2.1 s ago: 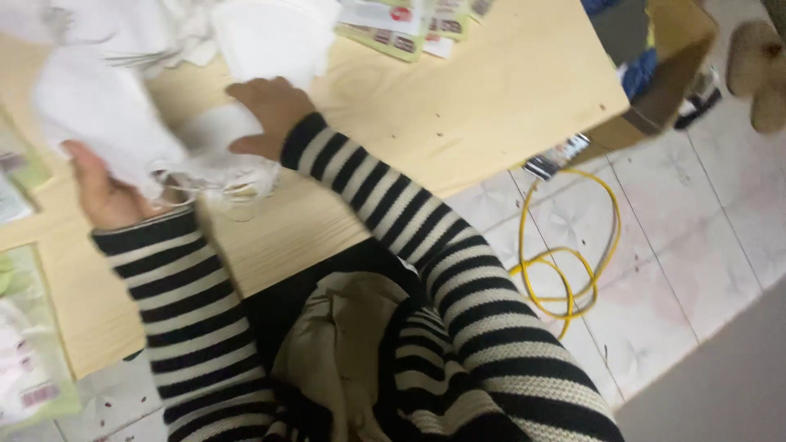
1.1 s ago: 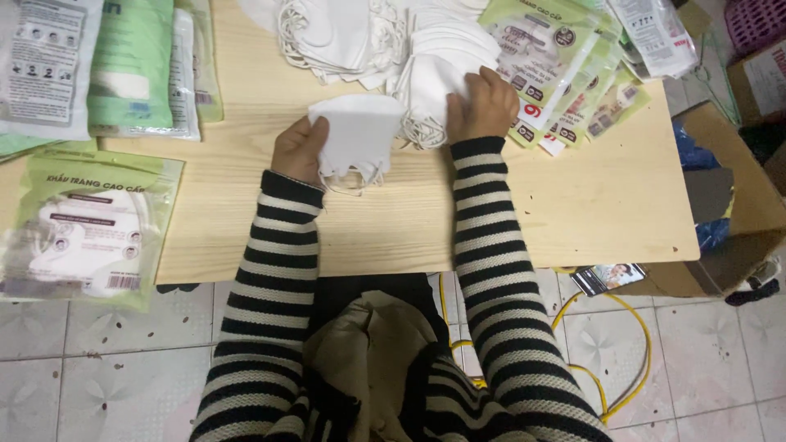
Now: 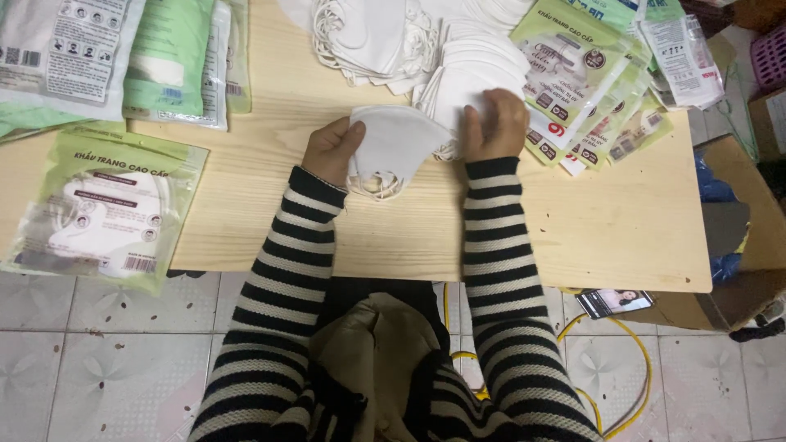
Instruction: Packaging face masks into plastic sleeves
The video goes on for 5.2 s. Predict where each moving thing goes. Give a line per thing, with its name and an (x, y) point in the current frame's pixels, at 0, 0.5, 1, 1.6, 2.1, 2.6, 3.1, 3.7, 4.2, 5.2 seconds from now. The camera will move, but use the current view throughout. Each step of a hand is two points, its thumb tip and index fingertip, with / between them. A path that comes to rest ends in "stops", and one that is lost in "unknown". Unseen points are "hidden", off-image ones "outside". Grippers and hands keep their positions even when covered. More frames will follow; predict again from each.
white face mask: (467, 96) (465, 99) (465, 107) (396, 145) hidden hidden hidden hidden hidden hidden
white face mask: hidden hidden hidden hidden (463, 102) (455, 122) (392, 149) hidden hidden hidden
right hand: (468, 107)/(485, 94) (458, 124)/(495, 85) (502, 92)/(512, 91) (431, 113)/(433, 112) (469, 122)/(491, 102) (471, 108)/(484, 104) (410, 130)/(423, 124) (464, 123)/(493, 93) (473, 106)/(483, 108) (458, 124)/(492, 88)

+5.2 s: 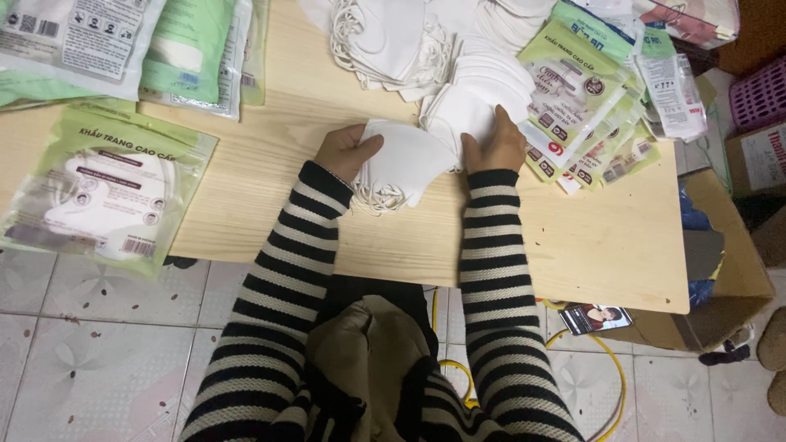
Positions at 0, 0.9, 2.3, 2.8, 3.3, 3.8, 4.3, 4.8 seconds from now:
white face mask: (464, 114) (411, 155) hidden hidden hidden hidden hidden hidden
white face mask: hidden hidden (462, 128) (462, 124) (498, 119) (406, 159) hidden hidden
right hand: (465, 137)/(500, 105) (439, 133)/(446, 129) (495, 125)/(501, 126) (469, 141)/(486, 130) (520, 120)/(526, 124) (416, 152)/(425, 141) (461, 144)/(489, 118) (465, 140)/(478, 139)

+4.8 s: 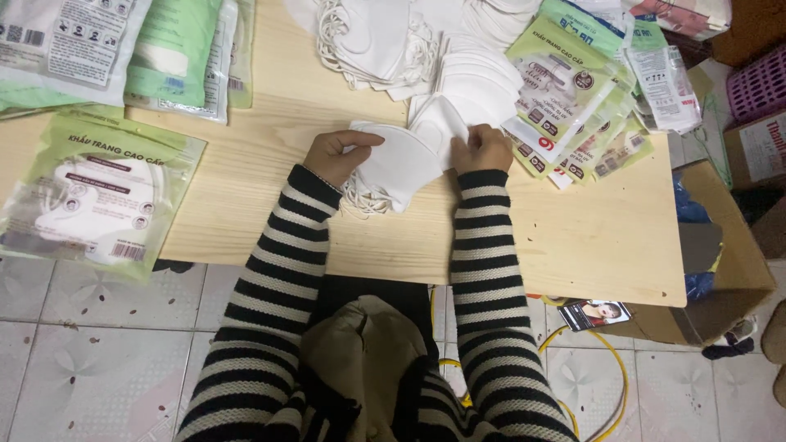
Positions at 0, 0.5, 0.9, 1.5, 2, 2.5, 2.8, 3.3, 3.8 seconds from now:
white face mask: (443, 125) (405, 160) hidden hidden hidden hidden hidden hidden hidden
white face mask: hidden (455, 118) (438, 119) (460, 122) (398, 157) hidden hidden hidden hidden
white face mask: hidden hidden hidden hidden (463, 115) (462, 119) (460, 121) (475, 115) (398, 153)
left hand: (370, 146)/(377, 134) (372, 128)/(376, 136) (369, 136)/(372, 139) (363, 136)/(365, 139) (357, 127)/(370, 145) (370, 139)/(372, 143) (370, 137)/(372, 143) (371, 137)/(372, 141) (362, 127)/(368, 146)
right hand: (456, 138)/(469, 137) (410, 150)/(420, 140) (447, 133)/(470, 114) (510, 116)/(512, 115) (420, 141)/(426, 137) (464, 141)/(496, 112) (466, 142)/(499, 113) (523, 116)/(528, 118) (428, 135)/(434, 134)

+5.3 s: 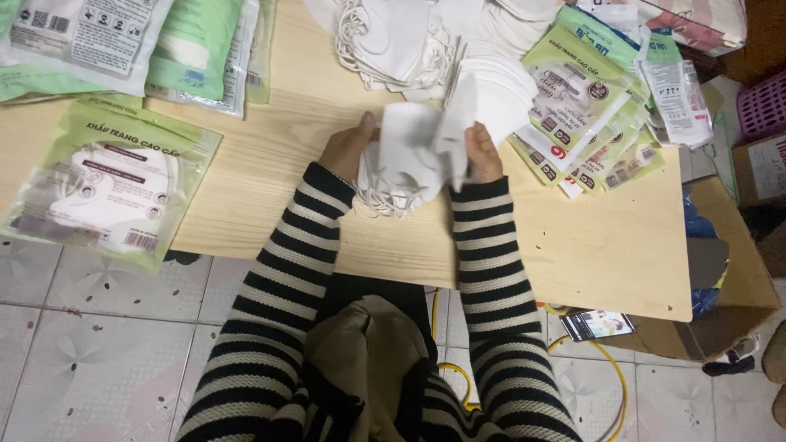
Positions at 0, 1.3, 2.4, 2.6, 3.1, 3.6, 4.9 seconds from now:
stack of white face masks: (395, 172) (402, 162) (466, 118) (464, 122) hidden hidden hidden
white face mask: (452, 133) (409, 148) (413, 131) (415, 145) (396, 145) (402, 146) hidden
white face mask: hidden hidden hidden hidden (455, 116) (478, 107) hidden
left hand: (379, 112)/(391, 133) (382, 127)/(392, 119) (393, 116)/(389, 108) (398, 125)/(396, 119) (374, 122)/(378, 120) (378, 124)/(388, 124) (387, 127)/(398, 120)
right hand: (468, 125)/(464, 125) (444, 135)/(448, 132) (481, 122)/(502, 105) (478, 127)/(503, 118) (465, 127)/(498, 101) (507, 114)/(513, 117) (486, 125)/(511, 107)

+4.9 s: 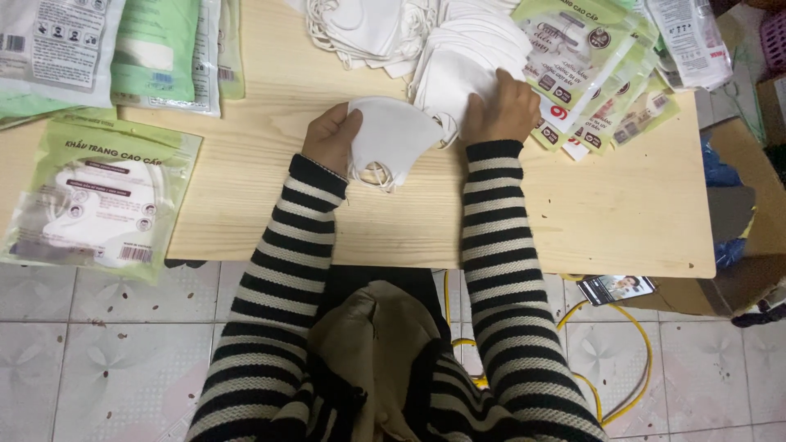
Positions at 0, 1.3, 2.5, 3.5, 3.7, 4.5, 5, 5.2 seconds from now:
white face mask: hidden (451, 82) (397, 135) hidden hidden hidden hidden hidden
white face mask: hidden hidden hidden (481, 79) (432, 117) hidden hidden hidden
right hand: (474, 97)/(499, 72) (461, 96)/(481, 80) (420, 119)/(426, 113) (517, 79)/(524, 82) (454, 100)/(464, 97) (458, 88)/(462, 92) (467, 98)/(506, 66) (469, 100)/(505, 67)

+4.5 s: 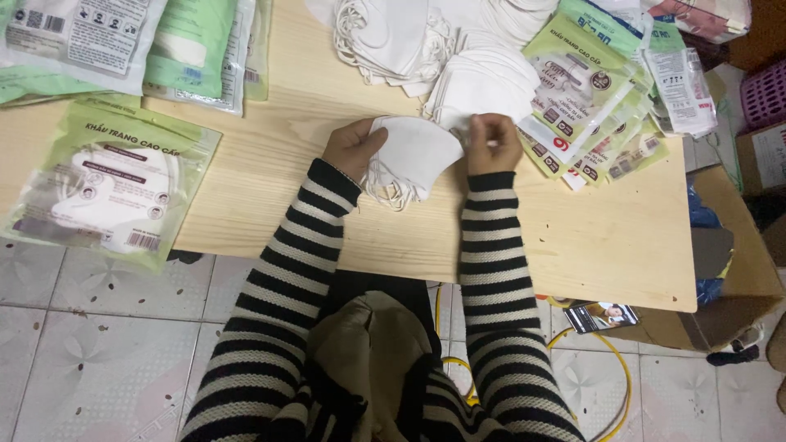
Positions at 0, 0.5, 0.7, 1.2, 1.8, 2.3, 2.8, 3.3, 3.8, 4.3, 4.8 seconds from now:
stack of white face masks: (411, 155) (412, 153) (412, 153) (409, 152) (397, 162) (402, 159) (393, 167) (403, 157) (409, 152) (408, 152) (399, 153)
white face mask: hidden (477, 103) (478, 104) (496, 114) (422, 148) (409, 149) (430, 141) (407, 149) hidden hidden hidden
white face mask: hidden hidden hidden hidden hidden hidden hidden hidden (475, 101) (475, 110) (459, 119)
left hand: (385, 129)/(391, 120) (384, 128)/(389, 119) (383, 128)/(388, 119) (380, 127)/(384, 117) (377, 123)/(381, 117) (383, 125)/(387, 119) (374, 126)/(377, 120) (385, 139)/(373, 92) (383, 136)/(396, 131) (381, 134)/(397, 127) (388, 130)/(397, 123)
right hand: (475, 114)/(478, 118) (479, 124)/(518, 98) (480, 126)/(517, 100) (542, 117)/(546, 122) (459, 124)/(468, 122) (445, 126)/(455, 124) (472, 122)/(481, 121) (442, 122)/(452, 122) (478, 125)/(522, 96) (509, 118)/(512, 114) (490, 123)/(496, 115)

